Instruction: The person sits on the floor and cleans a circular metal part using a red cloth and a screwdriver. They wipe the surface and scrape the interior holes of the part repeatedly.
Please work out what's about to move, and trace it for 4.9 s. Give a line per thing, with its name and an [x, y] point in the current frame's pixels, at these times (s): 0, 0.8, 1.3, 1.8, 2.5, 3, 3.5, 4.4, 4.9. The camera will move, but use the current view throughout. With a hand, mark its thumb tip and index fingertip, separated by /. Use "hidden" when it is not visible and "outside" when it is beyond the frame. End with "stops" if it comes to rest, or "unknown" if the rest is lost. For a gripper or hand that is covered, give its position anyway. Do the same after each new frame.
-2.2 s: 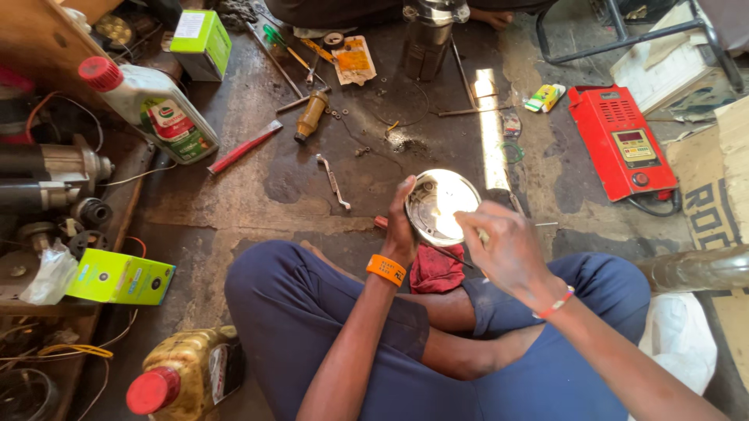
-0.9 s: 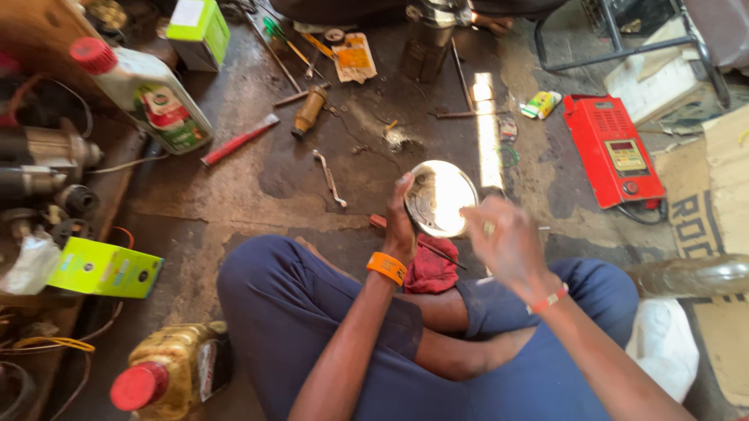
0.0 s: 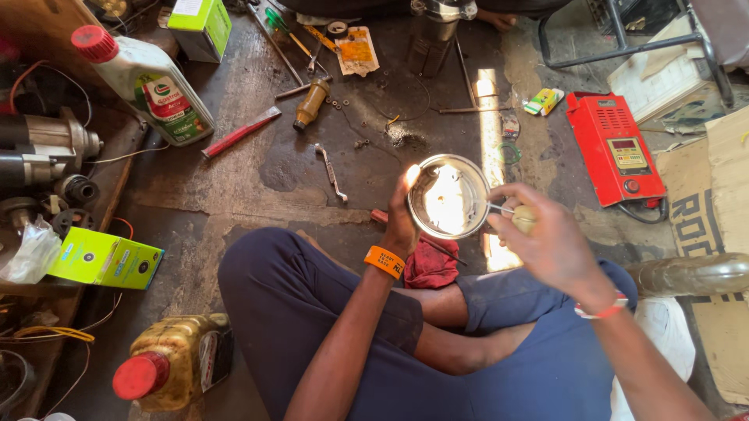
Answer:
round silver metal housing: [448, 196] [458, 207] [471, 214] [473, 221] [476, 223] [482, 234] [484, 238] [479, 232] [475, 228]
screwdriver with yellowish handle: [517, 215] [608, 239] [553, 221] [539, 203] [543, 197] [627, 165] [558, 195] [610, 319] [557, 249]
left hand: [403, 178]/[428, 167] [410, 180]/[436, 173] [416, 187]/[438, 174] [434, 183]/[458, 187] [443, 185]/[462, 191] [452, 189]/[471, 205] [453, 189]/[474, 204] [451, 191]/[470, 202] [448, 188]/[468, 197]
right hand: [493, 218]/[490, 200] [598, 258]/[578, 257] [525, 205]/[531, 188] [503, 190]/[522, 195] [506, 190]/[514, 189] [593, 191]/[598, 174] [509, 199]/[515, 191] [668, 335]/[608, 299] [574, 252]/[549, 228]

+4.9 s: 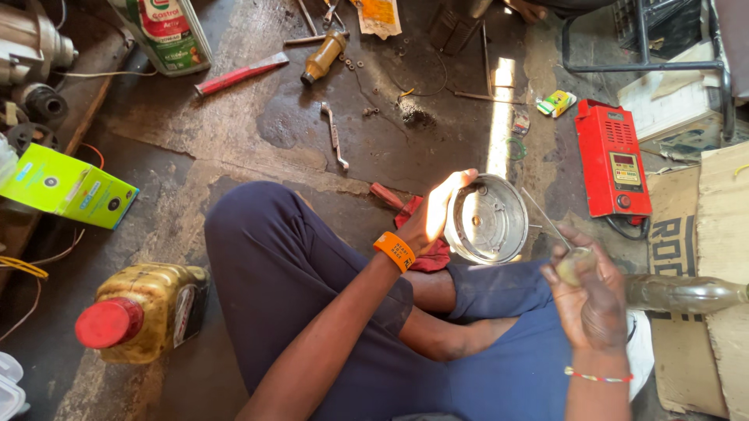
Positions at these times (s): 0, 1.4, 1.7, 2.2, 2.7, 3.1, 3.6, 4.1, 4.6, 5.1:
round silver metal housing: [486, 219] [457, 176] [463, 179] [457, 185] [459, 184] [459, 185] [463, 186] [459, 187] [456, 196] [459, 190]
screwdriver with yellowish handle: [569, 253] [509, 174] [514, 168] [520, 181] [521, 175] [510, 184] [526, 182] [528, 185] [534, 183] [522, 236]
left hand: [467, 174]/[482, 186] [417, 141]/[455, 139] [422, 143]/[462, 144] [427, 141]/[466, 148] [427, 140]/[467, 145] [430, 139]/[468, 145] [432, 140]/[471, 148] [426, 142]/[464, 147] [433, 147]/[465, 158] [425, 142]/[461, 151]
right hand: [589, 258]/[562, 231] [485, 164]/[490, 159] [488, 166]/[494, 160] [493, 173]/[495, 167] [497, 168]/[499, 161] [485, 180]/[488, 172] [499, 176]/[501, 170] [501, 177]/[506, 171] [498, 178]/[499, 176] [489, 232]/[489, 219]

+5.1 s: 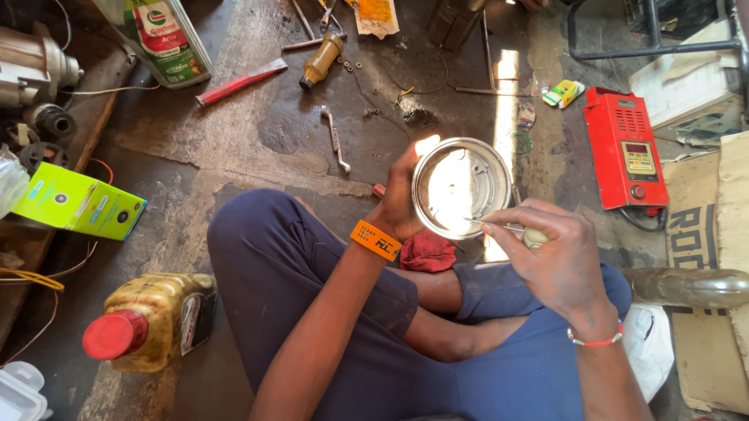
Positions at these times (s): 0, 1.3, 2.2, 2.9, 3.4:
screwdriver with yellowish handle: [524, 234] [531, 240] [510, 243] [522, 235] [514, 236]
right hand: [490, 230]/[490, 218] [501, 239]/[502, 229] [486, 235]/[485, 224] stops

